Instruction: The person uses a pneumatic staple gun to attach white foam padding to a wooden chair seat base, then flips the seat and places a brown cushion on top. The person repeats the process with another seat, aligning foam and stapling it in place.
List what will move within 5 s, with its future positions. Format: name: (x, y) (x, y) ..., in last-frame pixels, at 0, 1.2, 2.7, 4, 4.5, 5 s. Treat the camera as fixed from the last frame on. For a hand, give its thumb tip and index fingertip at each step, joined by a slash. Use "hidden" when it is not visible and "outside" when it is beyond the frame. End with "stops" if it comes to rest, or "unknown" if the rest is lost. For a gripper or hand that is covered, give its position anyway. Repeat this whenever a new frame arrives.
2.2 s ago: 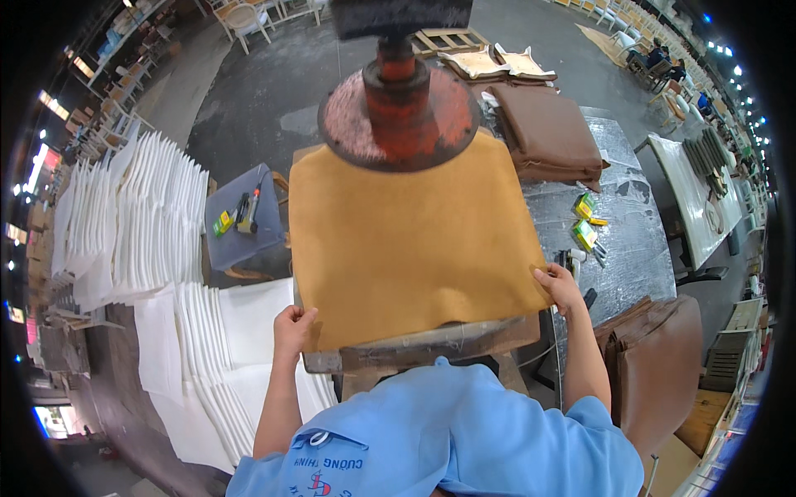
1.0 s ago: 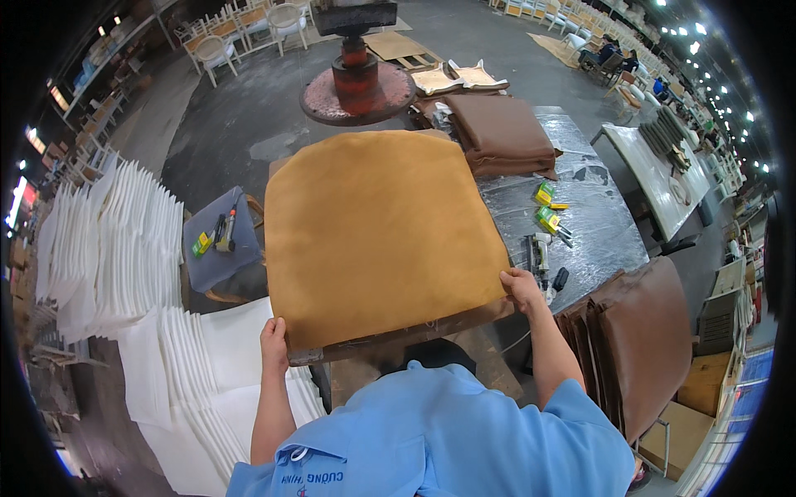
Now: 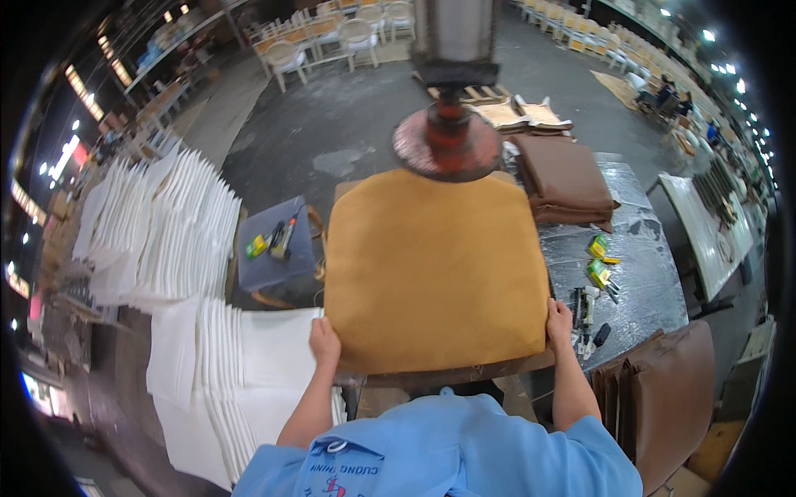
tan leather seat cover: (435, 273) (447, 270) (437, 281) (431, 275) (424, 277) (420, 269)
left hand: (320, 308)/(323, 317) (342, 190)/(336, 197) (332, 336)/(329, 333) (326, 283)/(324, 283) (325, 284)/(329, 286) (343, 294)/(331, 291)
right hand: (551, 292)/(545, 300) (503, 182)/(504, 194) (544, 319)/(546, 323) (540, 269)/(545, 262) (539, 262)/(536, 268) (524, 253)/(531, 236)

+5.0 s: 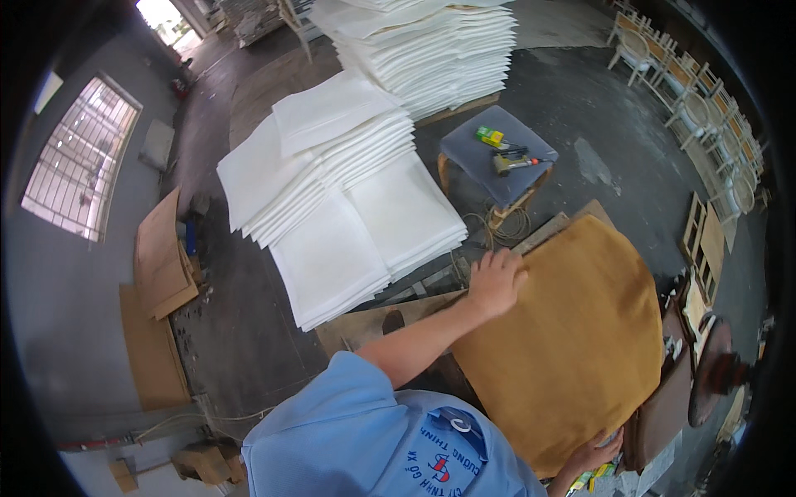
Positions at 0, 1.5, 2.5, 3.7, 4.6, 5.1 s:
wooden seat base with white foam padding: (328, 257) (334, 266) (283, 243) (273, 205) (275, 236) (380, 175)
left hand: (515, 276)/(510, 259) (349, 295)/(343, 275) (257, 228)/(254, 225) (223, 171)/(224, 150) (227, 220)/(246, 190) (351, 43)/outside
right hand: (603, 424)/(618, 422) (469, 368)/(507, 340) (433, 370)/(453, 341) (261, 287)/(273, 240) (321, 304)/(326, 251) (404, 243)/(424, 217)

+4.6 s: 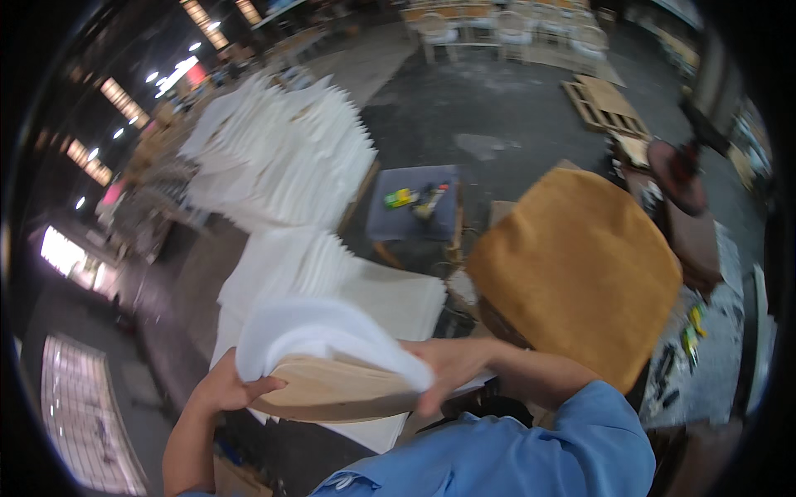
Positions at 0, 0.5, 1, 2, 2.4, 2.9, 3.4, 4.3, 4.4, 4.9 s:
wooden seat base with white foam padding: (333, 370) (389, 264) (510, 199) (636, 237) (619, 242) (625, 247) (665, 292) (605, 269) (610, 265) (601, 265)
left hand: (288, 381)/(285, 348) (320, 179)/(319, 119) (398, 274)/(407, 265) (526, 173)/(548, 181) (531, 159)/(547, 170) (573, 188)/(601, 191) (593, 233)/(612, 236) (529, 229)/(530, 228) (531, 238)/(528, 231) (506, 283)/(500, 289)
right hand: (413, 392)/(382, 354) (446, 298)/(443, 272) (609, 224)/(595, 219) (683, 312)/(675, 285) (700, 300)/(690, 284) (706, 320)/(698, 308) (713, 383)/(704, 368) (671, 313)/(677, 299) (678, 324)/(687, 315) (640, 382)/(641, 378)

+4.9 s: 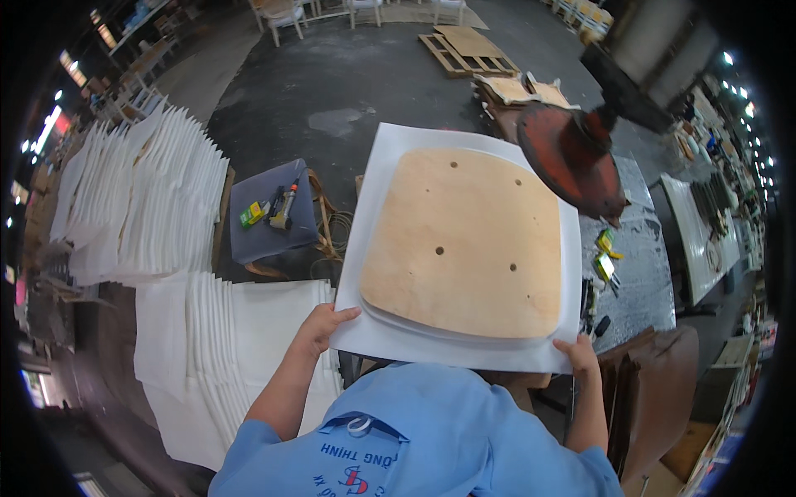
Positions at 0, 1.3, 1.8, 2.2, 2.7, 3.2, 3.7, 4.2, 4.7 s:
tan leather seat cover: (545, 277) (545, 277) (545, 277) (545, 277) (539, 382) hidden hidden hidden hidden
left hand: (360, 306)/(359, 309) (332, 289)/(343, 287) (336, 302)/(324, 275) (419, 344)/(448, 332) (424, 340)/(432, 334) (434, 212)/(432, 185) (501, 250)/(498, 219) unknown
right hand: (553, 341)/(553, 333) (548, 343)/(551, 331) (548, 345)/(547, 335) (551, 337)/(542, 331) (557, 347)/(549, 338) (535, 218)/(541, 202) (494, 151)/(493, 147) (487, 158)/(484, 157) (487, 154)/(484, 149)

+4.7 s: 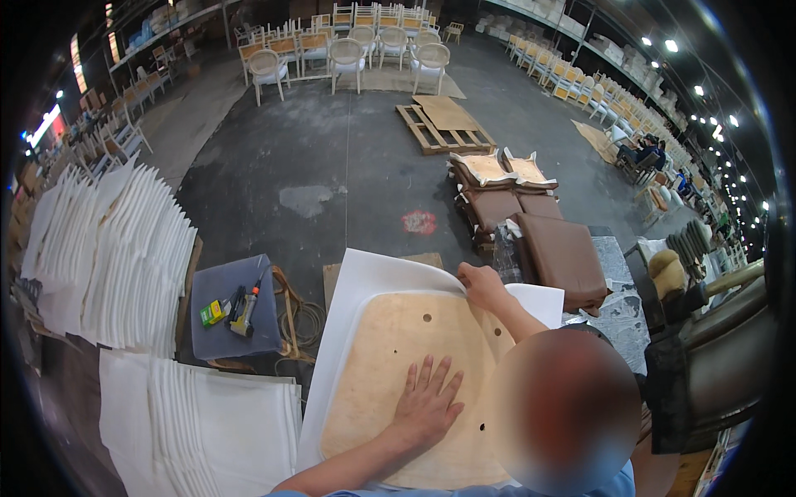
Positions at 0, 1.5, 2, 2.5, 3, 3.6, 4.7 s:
wooden seat base with white foam padding: (423, 388) (425, 388) (421, 393) (453, 399) (435, 397) (456, 380) (416, 394)
left hand: (461, 405)/(459, 371) (357, 288)/(356, 285) (344, 320)/(348, 319) (338, 375)/(341, 367) (313, 439)/(313, 429) (318, 361)/(327, 361) (356, 300)/(355, 293)
right hand: (464, 281)/(460, 275) (559, 353)/(551, 353) (535, 354)/(534, 355) (553, 402)/(548, 402) (521, 461)/(518, 459) (582, 401)/(582, 400) (388, 298)/(401, 295)

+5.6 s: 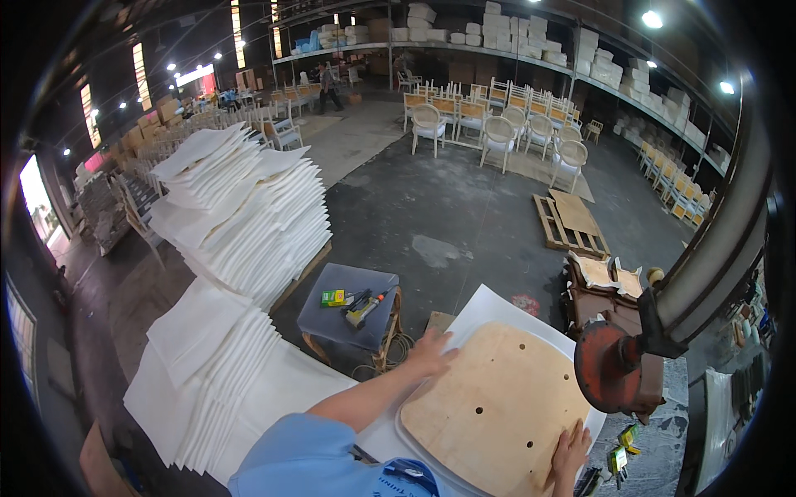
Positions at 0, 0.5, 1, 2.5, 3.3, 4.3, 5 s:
wooden seat base with white foam padding: (498, 408) (494, 408) (494, 415) (517, 427) (507, 423) stops
left hand: (458, 353)/(450, 333) (468, 366)/(467, 345) (465, 369)/(466, 349) (459, 363)/(469, 349) (460, 333)/(461, 337) (462, 329)/(457, 332) (458, 325)/(451, 327)
right hand: (565, 432)/(583, 420) (560, 433)/(577, 422) (558, 437)/(575, 425) (561, 441)/(566, 439) (574, 434)/(578, 440) stops

